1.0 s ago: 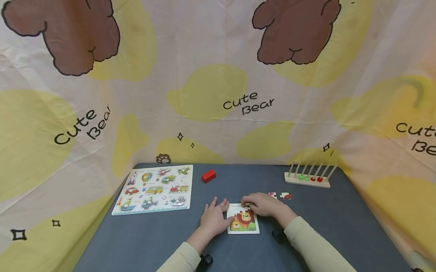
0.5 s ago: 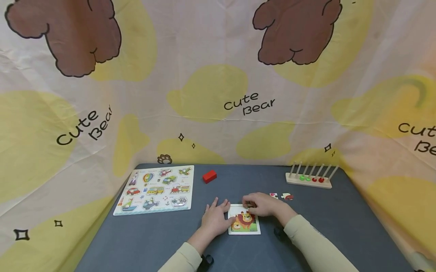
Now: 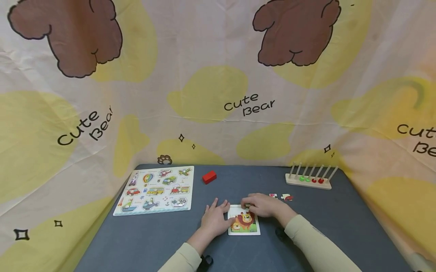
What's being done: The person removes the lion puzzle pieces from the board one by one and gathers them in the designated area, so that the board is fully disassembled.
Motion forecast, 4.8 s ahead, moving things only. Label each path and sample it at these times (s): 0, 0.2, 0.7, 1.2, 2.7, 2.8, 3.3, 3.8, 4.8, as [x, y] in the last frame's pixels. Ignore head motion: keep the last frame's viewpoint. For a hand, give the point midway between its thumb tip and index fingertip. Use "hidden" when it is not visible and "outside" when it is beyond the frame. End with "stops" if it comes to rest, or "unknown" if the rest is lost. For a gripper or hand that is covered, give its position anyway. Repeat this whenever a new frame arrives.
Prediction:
red, yellow and white jigsaw piece: [250, 209] [250, 209] [251, 208] [251, 208] [259, 201] [260, 201] [267, 199] [274, 197] [290, 195]
right hand: [243, 210] [244, 210] [246, 211] [246, 210] [256, 198] [257, 198] [264, 197] [272, 193] [287, 191]

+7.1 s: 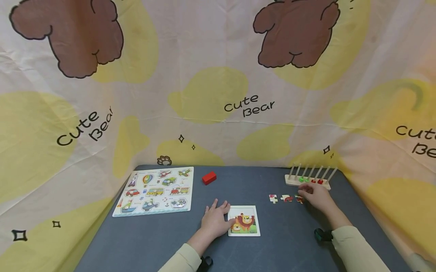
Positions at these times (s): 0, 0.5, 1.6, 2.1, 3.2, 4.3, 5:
right hand: [297, 191] [292, 188] [278, 189] [271, 192] [251, 197] [236, 209] [231, 221]

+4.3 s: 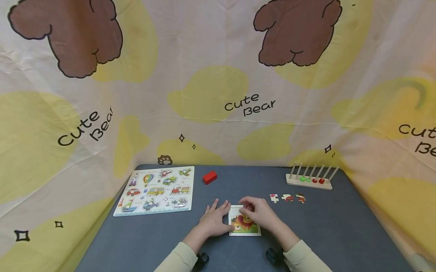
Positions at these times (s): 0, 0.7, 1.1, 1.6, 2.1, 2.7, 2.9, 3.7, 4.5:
green and orange jigsaw piece: [234, 219] [234, 219] [234, 219] [235, 219] [235, 218] [235, 218] [235, 217] [242, 208] [255, 201]
right hand: [236, 208] [231, 220] [230, 221] [230, 221] [230, 220] [230, 220] [230, 220] [239, 205] [254, 199]

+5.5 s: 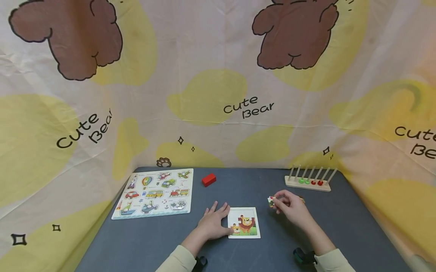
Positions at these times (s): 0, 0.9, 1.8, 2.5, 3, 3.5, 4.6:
green and orange jigsaw piece: [272, 202] [278, 208] stops
right hand: [271, 200] [276, 205] [276, 209] [277, 205] [276, 201] [272, 199] [259, 202]

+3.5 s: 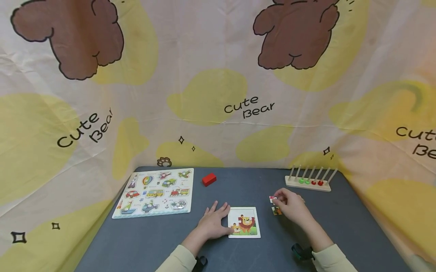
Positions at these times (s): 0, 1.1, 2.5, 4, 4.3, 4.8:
right hand: [272, 199] [259, 202] [240, 216] [237, 219] [237, 214] [240, 209]

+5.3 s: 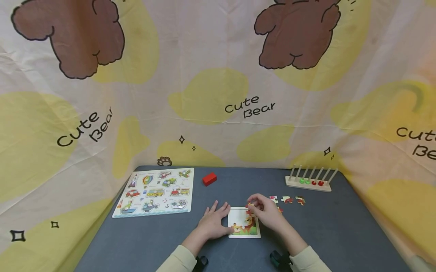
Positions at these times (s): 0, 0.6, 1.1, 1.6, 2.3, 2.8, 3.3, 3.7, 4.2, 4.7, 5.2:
red lion mane jigsaw piece: [250, 210] [258, 209] [265, 208] [271, 207] [280, 207] [285, 206] [290, 207] [291, 208] stops
right hand: [245, 205] [254, 204] [261, 203] [267, 202] [275, 202] [281, 201] [286, 201] [287, 203] stops

